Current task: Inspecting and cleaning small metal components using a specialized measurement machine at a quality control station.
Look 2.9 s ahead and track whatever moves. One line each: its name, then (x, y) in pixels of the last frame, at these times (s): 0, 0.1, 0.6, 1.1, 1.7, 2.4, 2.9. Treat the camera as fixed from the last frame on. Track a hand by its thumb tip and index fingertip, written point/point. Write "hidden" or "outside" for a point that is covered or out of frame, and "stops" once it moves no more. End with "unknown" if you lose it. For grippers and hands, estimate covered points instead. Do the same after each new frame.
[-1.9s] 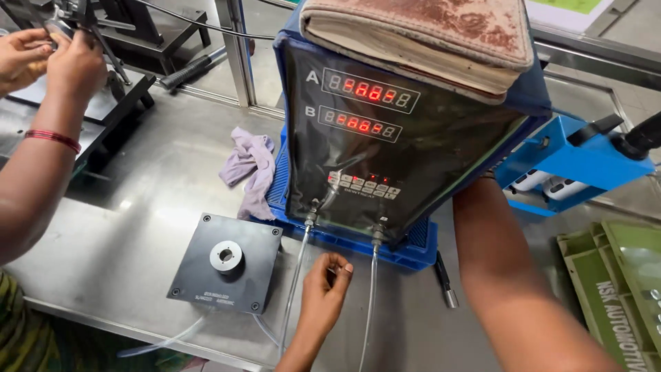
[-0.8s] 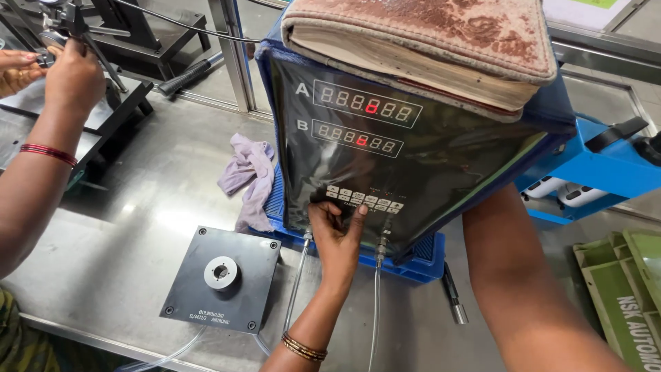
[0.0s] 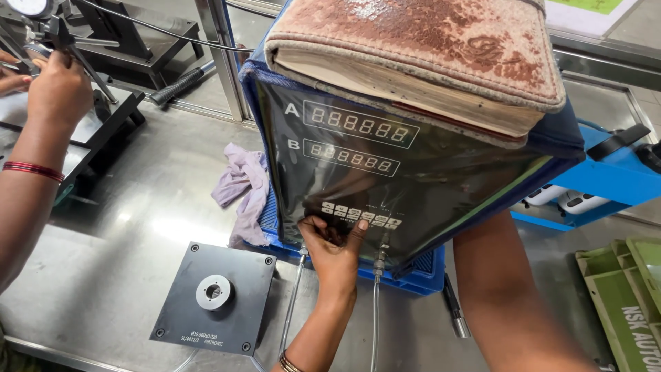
left hand: (367, 223)/(329, 224) (367, 222)/(329, 221) (359, 212)/(322, 208) (364, 227)/(322, 222) (365, 230)/(320, 226) stops
right hand: (468, 157)/(454, 145) (467, 157)/(454, 144) (461, 101)/(448, 89) (533, 194)/(529, 138) (545, 186)/(539, 148) (537, 194)/(531, 154) (536, 191)/(534, 147)

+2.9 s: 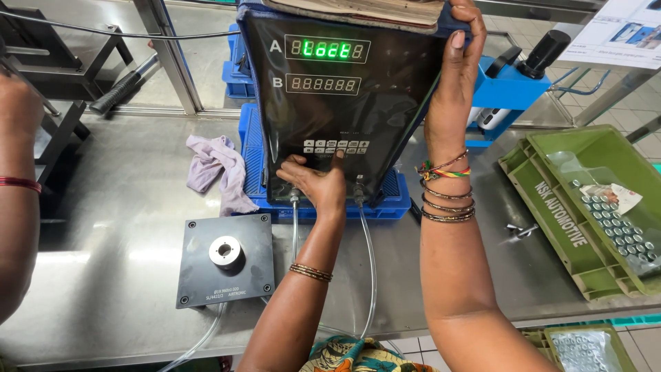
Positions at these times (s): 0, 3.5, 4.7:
left hand: (341, 151)/(303, 159) (306, 360)/(321, 347) (236, 250)/(229, 254)
right hand: (459, 42)/(451, 17) (463, 45)/(460, 16) (478, 47)/(485, 16)

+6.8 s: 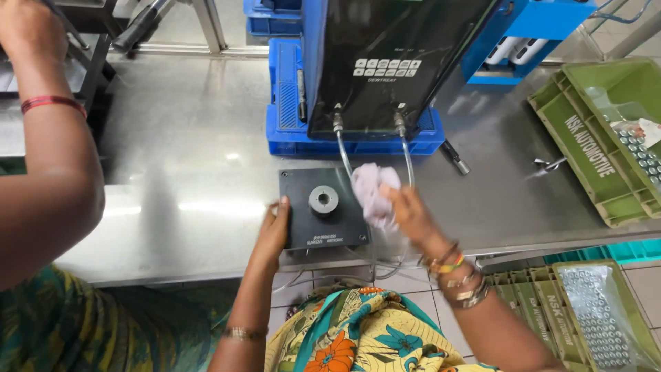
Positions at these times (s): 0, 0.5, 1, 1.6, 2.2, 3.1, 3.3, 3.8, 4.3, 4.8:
lilac cleaning cloth: (375, 192) (255, 196) (287, 266) (265, 262) (325, 253) (338, 187) (300, 199) (300, 169) (281, 256) (316, 270)
dark square gauge fixture with metal ring: (323, 207) (302, 218) (300, 209) (297, 208) (297, 213) (296, 214) (301, 213) (299, 214) (294, 201) (294, 201)
left hand: (284, 199)/(272, 201) (259, 210)/(275, 212) (258, 204)/(277, 205) (241, 208)/(275, 209) (222, 213)/(271, 211) (232, 209)/(275, 212) (230, 213)/(268, 213) (233, 211)/(276, 215) (219, 228)/(234, 208) (279, 198)/(316, 240)
right hand: (388, 203)/(383, 188) (269, 189)/(251, 174) (293, 275)/(302, 265) (277, 244)/(271, 233) (342, 249)/(346, 245) (278, 180)/(286, 178) (266, 212)/(269, 201) (305, 184)/(300, 170) (273, 251)/(275, 248) (363, 270)/(313, 244)

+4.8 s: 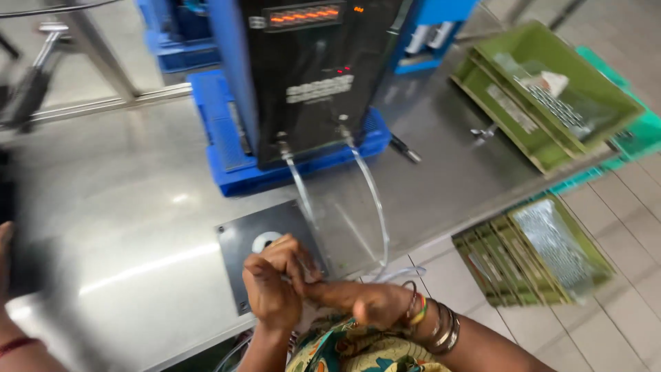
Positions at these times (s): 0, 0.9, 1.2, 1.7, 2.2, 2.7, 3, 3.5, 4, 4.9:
lilac cleaning cloth: (308, 318) (468, 243) (474, 234) (458, 209) (444, 209) (403, 230) (407, 232) (407, 232) (407, 229) (410, 244)
small metal plug: (477, 133) (481, 126) (471, 145) (456, 155) (439, 172) (390, 192) (413, 181) stops
small metal plug: (490, 131) (490, 131) (490, 131) (480, 137) (468, 151) (409, 174) (407, 165) stops
black-handled plug gauge: (405, 149) (405, 149) (405, 149) (405, 149) (405, 149) (405, 149) (405, 149) (402, 146) (399, 144) (350, 121)
clear plastic bag with pink contents: hidden (376, 63) (376, 63) (376, 63) (376, 63) (376, 63) (376, 63) (353, 72) stops
left hand: (250, 261)/(299, 284) (476, 218)/(478, 228) (484, 206)/(485, 214) (478, 173)/(476, 177) (459, 167)/(452, 161) (396, 190)/(391, 188) (399, 196)/(394, 195) (403, 200)/(401, 204) (402, 201)/(399, 200) (407, 206)/(405, 210)
right hand: (355, 301)/(296, 284) (473, 124)/(475, 123) (464, 141)/(466, 139) (471, 142)/(474, 134) (460, 147)/(459, 142) (408, 182)/(402, 172) (398, 127)/(397, 92) (348, 100)/(340, 90) (395, 151)/(403, 138) (384, 127)/(381, 128)

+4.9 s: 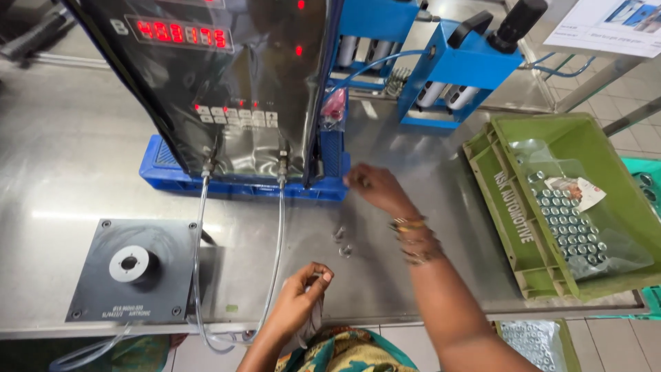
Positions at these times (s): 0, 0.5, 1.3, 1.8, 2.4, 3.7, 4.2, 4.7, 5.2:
lilac cleaning cloth: (313, 320) (302, 331) hidden hidden (348, 262) (433, 189) (427, 189) (386, 114) (486, 212)
small metal plug: (345, 251) (349, 267) (351, 261) (356, 266) (342, 234) (307, 258) (307, 257) (304, 260) (296, 252)
small metal plug: (339, 235) (334, 258) (367, 255) (366, 260) (344, 223) (310, 242) (309, 241) (305, 243) (306, 237)
olive green crate of metal parts: (563, 207) (563, 207) (569, 187) (577, 191) (566, 188) stops
left hand: (329, 277)/(329, 279) (347, 270)/(336, 234) (363, 276)/(360, 248) (364, 268)/(361, 264) (337, 218)/(339, 220) (303, 251)/(300, 247) (303, 251)/(300, 248) (300, 253)/(297, 252) (303, 239)/(299, 238)
right hand: (346, 180)/(349, 178) (359, 256)/(362, 225) (522, 213)/(544, 217) (518, 209)/(534, 205) (356, 267)/(358, 258) (420, 219)/(419, 196) (419, 222)/(413, 196) (377, 142)/(371, 125) (462, 233)/(478, 219)

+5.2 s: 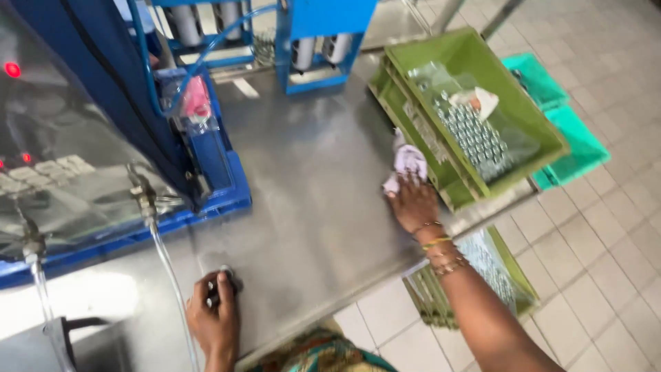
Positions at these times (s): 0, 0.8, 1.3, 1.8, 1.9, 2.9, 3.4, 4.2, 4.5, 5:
lilac cleaning cloth: (407, 165) (301, 268) (161, 277) (306, 216) (212, 270) (271, 183) (271, 75) (419, 233) (361, 272) (229, 287)
small metal plug: (219, 295) outside outside outside outside (264, 316) (275, 276) (293, 211) (303, 202) (279, 210)
small metal plug: (222, 276) outside outside outside outside (249, 316) (267, 272) (295, 204) (303, 194) (285, 197)
left hand: (225, 273)/(221, 272) outside/(83, 370) outside outside outside (263, 302)/(255, 305) unknown
right hand: (391, 193)/(402, 173) (314, 246)/(317, 242) (147, 302)/(134, 271) (275, 208)/(282, 197) (181, 278)/(186, 262) (257, 192)/(246, 156) (254, 84)/(263, 78) (410, 219)/(428, 222) (332, 263)/(343, 270) (218, 273)/(226, 260)

